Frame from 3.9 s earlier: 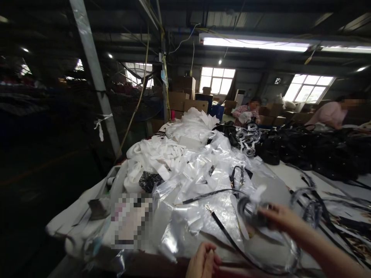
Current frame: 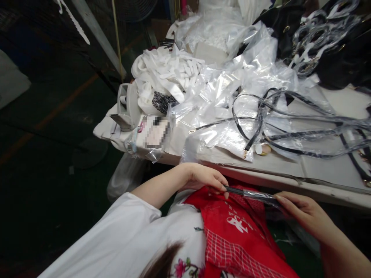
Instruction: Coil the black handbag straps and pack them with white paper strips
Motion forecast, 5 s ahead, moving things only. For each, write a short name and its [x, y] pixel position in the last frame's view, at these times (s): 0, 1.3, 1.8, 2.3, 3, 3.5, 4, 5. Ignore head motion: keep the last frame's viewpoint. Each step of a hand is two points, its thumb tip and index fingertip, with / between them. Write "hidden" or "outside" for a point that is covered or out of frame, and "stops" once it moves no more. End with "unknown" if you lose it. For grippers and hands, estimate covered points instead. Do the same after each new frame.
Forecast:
black handbag strap in plastic sleeve: [255, 196] [256, 177] [280, 190] [275, 189] [258, 174] [259, 177] [259, 180] [264, 166]
left hand: [230, 194]/[226, 202] [267, 149]/[274, 155] [291, 187]/[283, 207] [265, 193]/[249, 194] [264, 158]/[256, 182] unknown
right hand: [277, 201]/[272, 205] [244, 195]/[238, 197] unknown

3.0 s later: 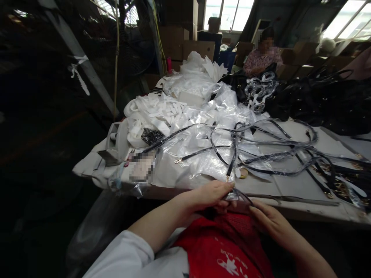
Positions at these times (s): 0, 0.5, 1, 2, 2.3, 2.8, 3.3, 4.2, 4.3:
black handbag strap in plastic sleeve: [239, 198] [241, 201] [243, 204] [242, 189] [251, 208] [227, 188] [242, 190] [236, 189] [239, 190]

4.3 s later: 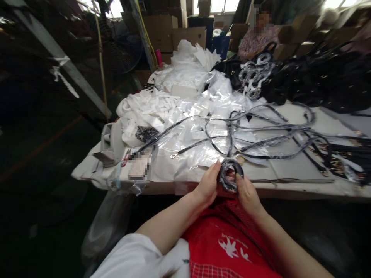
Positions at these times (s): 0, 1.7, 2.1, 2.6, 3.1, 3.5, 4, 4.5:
black handbag strap in plastic sleeve: [231, 176] hidden [190, 154] [189, 157] [188, 160] [187, 162] [199, 190] [192, 229]
white serrated paper strip: hidden hidden hidden hidden [171, 107] [193, 107] [217, 160] [231, 168]
left hand: [218, 160]/[228, 169] [214, 190]/[217, 193] [193, 138]/[195, 147] unknown

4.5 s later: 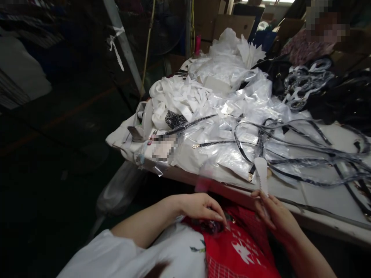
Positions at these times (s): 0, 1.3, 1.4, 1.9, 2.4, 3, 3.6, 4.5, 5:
black handbag strap in plastic sleeve: [213, 225] [221, 213] [221, 210] [233, 188] [231, 201] [226, 215] [226, 221] [229, 217] [230, 220]
white serrated paper strip: [263, 178] [237, 194] [236, 191] [243, 177] [241, 191] [283, 144] [297, 142] [273, 162] [276, 167]
white serrated paper strip: hidden hidden hidden hidden hidden [271, 156] hidden hidden [297, 200]
left hand: [226, 220]/[228, 226] [240, 206]/[233, 207] [237, 201]/[231, 204] [243, 179]/[233, 186] [252, 181]/[240, 190] [243, 203]/[240, 208] [240, 209]/[237, 218] [240, 197]/[233, 210] [242, 207]/[240, 214]
right hand: [260, 192]/[252, 196] [244, 195]/[231, 181] [243, 195]/[231, 180] [241, 181]/[235, 192] [238, 198]/[233, 198] [276, 160]/[270, 154] [291, 150]/[287, 142] [259, 174]/[258, 174] [343, 192]/[344, 199]

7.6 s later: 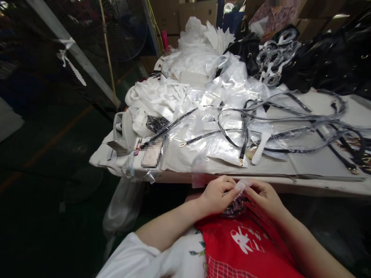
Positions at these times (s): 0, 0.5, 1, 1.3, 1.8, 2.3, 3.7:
black handbag strap in plastic sleeve: [234, 205] [236, 210] [236, 211] [233, 211] [237, 208] [238, 204] [358, 12]
white serrated paper strip: [240, 187] [242, 189] [245, 186] [245, 185] [245, 190] [243, 190] outside
left hand: [241, 191]/[239, 197] [245, 185]/[238, 197] [246, 186]/[235, 201] [246, 185]/[234, 201] [234, 179]/[234, 183] [235, 174]/[238, 182] [223, 169]/[226, 173]
right hand: [242, 187]/[240, 190] [249, 188]/[244, 185] [250, 182]/[246, 189] [249, 181]/[243, 188] [255, 187]/[253, 187] [248, 180]/[247, 186] [352, 60]/[336, 72]

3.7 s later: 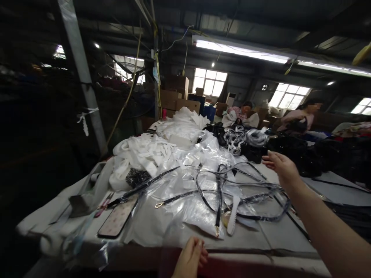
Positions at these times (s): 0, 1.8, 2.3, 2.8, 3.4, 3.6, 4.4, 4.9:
black handbag strap in plastic sleeve: [154, 181] [241, 235] [241, 243] [225, 263] [218, 275] outside outside outside
left hand: [199, 241]/[203, 249] [214, 272]/[218, 263] [231, 212]/[251, 223] [227, 234]/[237, 250] [203, 248]/outside [198, 237]/[214, 276] outside outside
right hand: [263, 158]/[261, 161] [249, 223]/[233, 222] unknown

